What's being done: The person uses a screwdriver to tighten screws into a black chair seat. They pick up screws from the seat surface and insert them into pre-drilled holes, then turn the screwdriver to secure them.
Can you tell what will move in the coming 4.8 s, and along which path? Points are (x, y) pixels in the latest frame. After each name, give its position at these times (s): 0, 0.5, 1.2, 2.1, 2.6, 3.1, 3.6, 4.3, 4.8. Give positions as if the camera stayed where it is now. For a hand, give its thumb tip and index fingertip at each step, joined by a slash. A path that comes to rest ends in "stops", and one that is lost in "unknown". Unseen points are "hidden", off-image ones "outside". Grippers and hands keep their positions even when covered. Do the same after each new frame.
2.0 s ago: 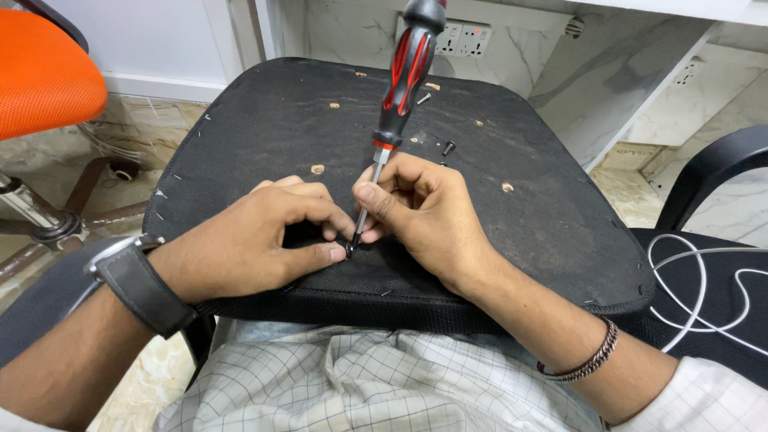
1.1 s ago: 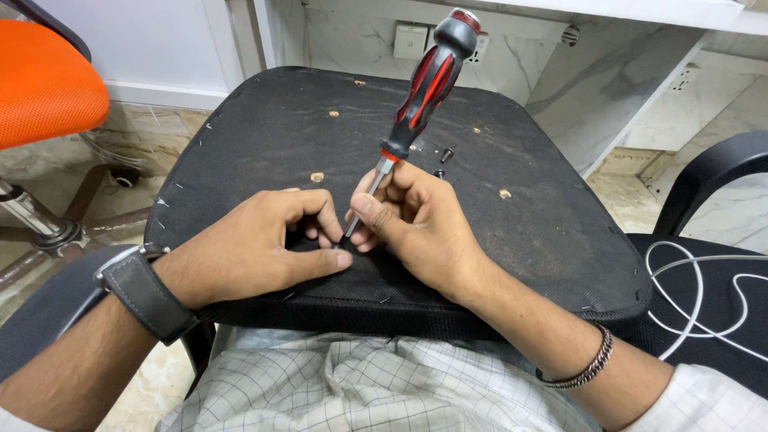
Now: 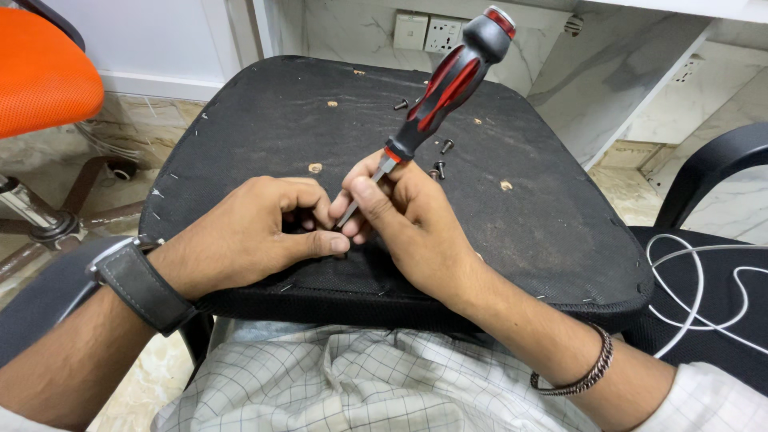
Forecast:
red and black screwdriver: (418, 127) (403, 118) (406, 116) (411, 124) (414, 123) (412, 122) (378, 117) (341, 117) (365, 120)
right hand: (362, 182)/(351, 189) (360, 186)/(357, 189) (363, 183)/(358, 196) (356, 192)/(358, 199) (372, 179)/(349, 188) (359, 180)/(349, 197) (338, 192)/(336, 201) (332, 188)/(345, 198) (342, 188)/(329, 189)

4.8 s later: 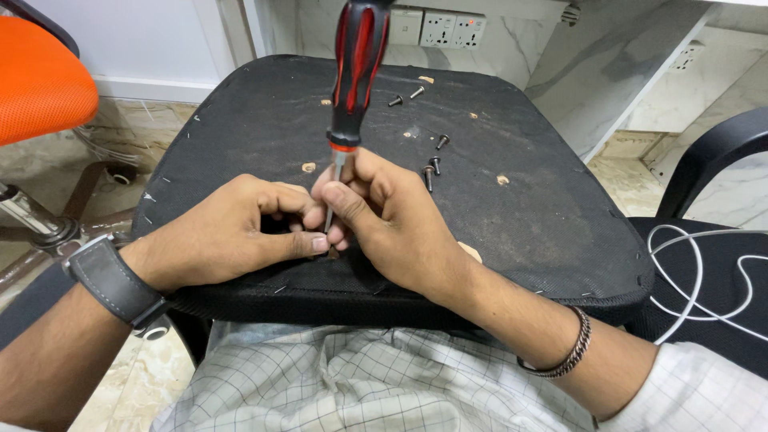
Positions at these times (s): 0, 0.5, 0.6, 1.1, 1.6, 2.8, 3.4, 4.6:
right hand: (326, 186)/(314, 186) (343, 182)/(317, 182) (335, 184)/(317, 187) (340, 177)/(318, 185) (340, 182)/(318, 173) (341, 176)/(317, 177) (336, 185)/(310, 182) (338, 176)/(324, 186)

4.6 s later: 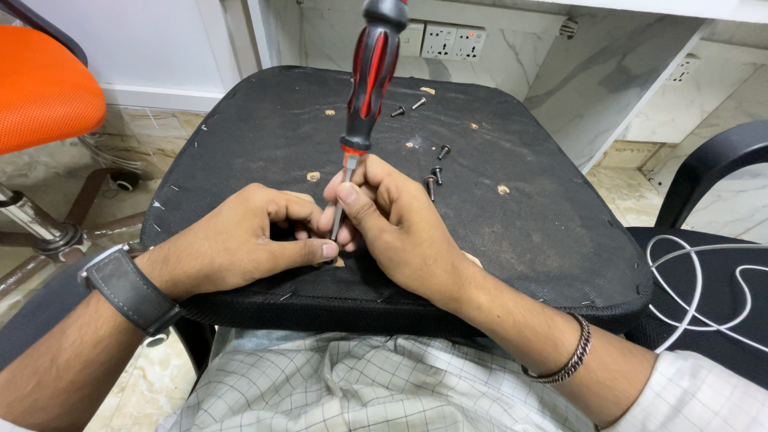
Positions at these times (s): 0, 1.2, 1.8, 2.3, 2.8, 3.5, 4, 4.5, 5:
red and black screwdriver: (361, 119) (362, 125) (376, 125) (369, 120) (363, 119) (358, 123) (356, 124) (375, 124) (362, 120)
left hand: (330, 250)/(339, 247) (329, 252)/(334, 249) (329, 254)/(321, 255) (326, 252)/(335, 247) (327, 253)/(330, 253) (330, 253)/(333, 251) (329, 254)/(338, 246) (329, 256)/(334, 250) (332, 256)/(330, 253)
right hand: (342, 184)/(328, 194) (339, 185)/(334, 194) (332, 197)/(344, 197) (345, 185)/(320, 186) (346, 188)/(327, 192) (335, 186)/(340, 198) (340, 183)/(326, 189) (355, 179)/(323, 191) (341, 185)/(327, 198)

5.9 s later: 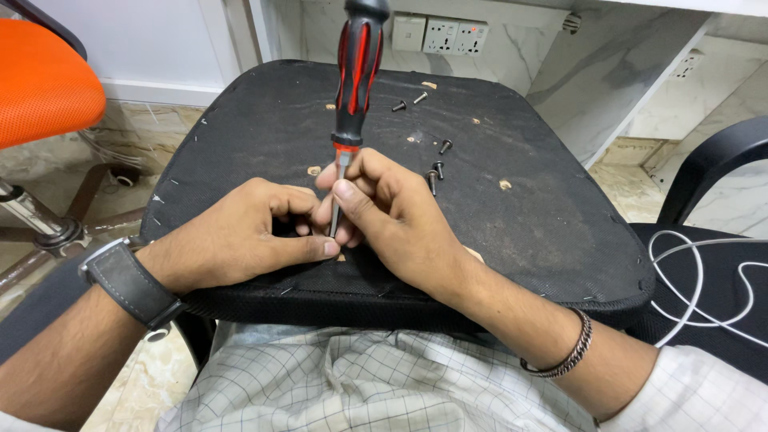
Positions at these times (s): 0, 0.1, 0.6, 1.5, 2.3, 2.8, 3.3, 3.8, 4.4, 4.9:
red and black screwdriver: (349, 119) (355, 119) (366, 119) (356, 117) (357, 118) (352, 119) (359, 120) (359, 120) (367, 118) (349, 120)
right hand: (339, 184)/(322, 183) (337, 186)/(329, 186) (334, 183)/(326, 183) (330, 189)/(343, 192) (349, 178)/(329, 188) (347, 180)/(326, 179) (351, 175)/(327, 179) (333, 188)/(341, 192) (336, 193)/(339, 200) (333, 187)/(334, 199)

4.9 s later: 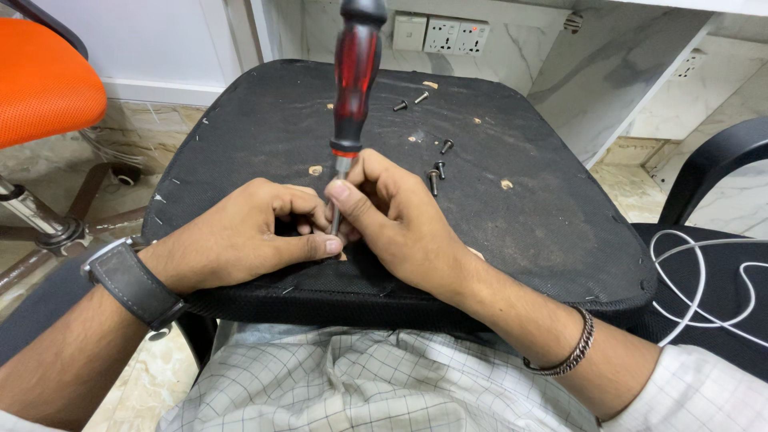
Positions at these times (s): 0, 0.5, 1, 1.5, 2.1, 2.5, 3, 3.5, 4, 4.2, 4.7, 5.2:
red and black screwdriver: (349, 120) (354, 121) (343, 120) (365, 123) (353, 124) (335, 125) (340, 129) (368, 131) (375, 128) (381, 130) (374, 129) (358, 126)
left hand: (334, 246)/(330, 249) (334, 250)/(332, 245) (334, 252)/(332, 246) (336, 258)/(338, 246) (336, 256)/(330, 250) (335, 256)/(311, 252) (334, 257)/(323, 247) (334, 259)/(325, 250) (336, 257)/(320, 254) (335, 259)/(317, 258) (332, 256)/(317, 254) (332, 254)/(330, 246)
right hand: (333, 187)/(334, 199) (337, 186)/(330, 197) (332, 191)/(330, 201) (342, 186)/(322, 194) (335, 195)/(318, 207) (326, 200)/(316, 205) (322, 218)/(314, 199) (324, 211)/(332, 206) (332, 194)/(333, 205) (334, 192)/(331, 213) (337, 189)/(329, 212) (343, 183)/(325, 213)

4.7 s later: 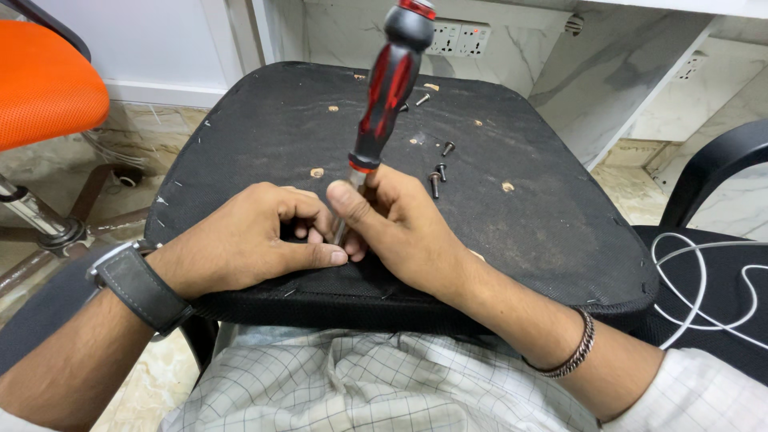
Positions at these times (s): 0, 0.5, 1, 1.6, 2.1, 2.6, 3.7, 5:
red and black screwdriver: (377, 130) (361, 126) (365, 128) (370, 129) (327, 156) (424, 130) (381, 130) (389, 135)
left hand: (335, 256)/(320, 255) (335, 255)/(333, 246) (338, 257)/(334, 247) (339, 257)/(330, 246) (340, 261)/(329, 257) (338, 261)/(333, 256) (333, 257)/(327, 257) (338, 261)/(324, 257)
right hand: (340, 189)/(332, 212) (346, 183)/(328, 214) (351, 183)/(321, 217) (355, 182)/(321, 210) (342, 188)/(352, 226) (359, 171)/(361, 188) (350, 181)/(339, 206) (350, 186)/(342, 219)

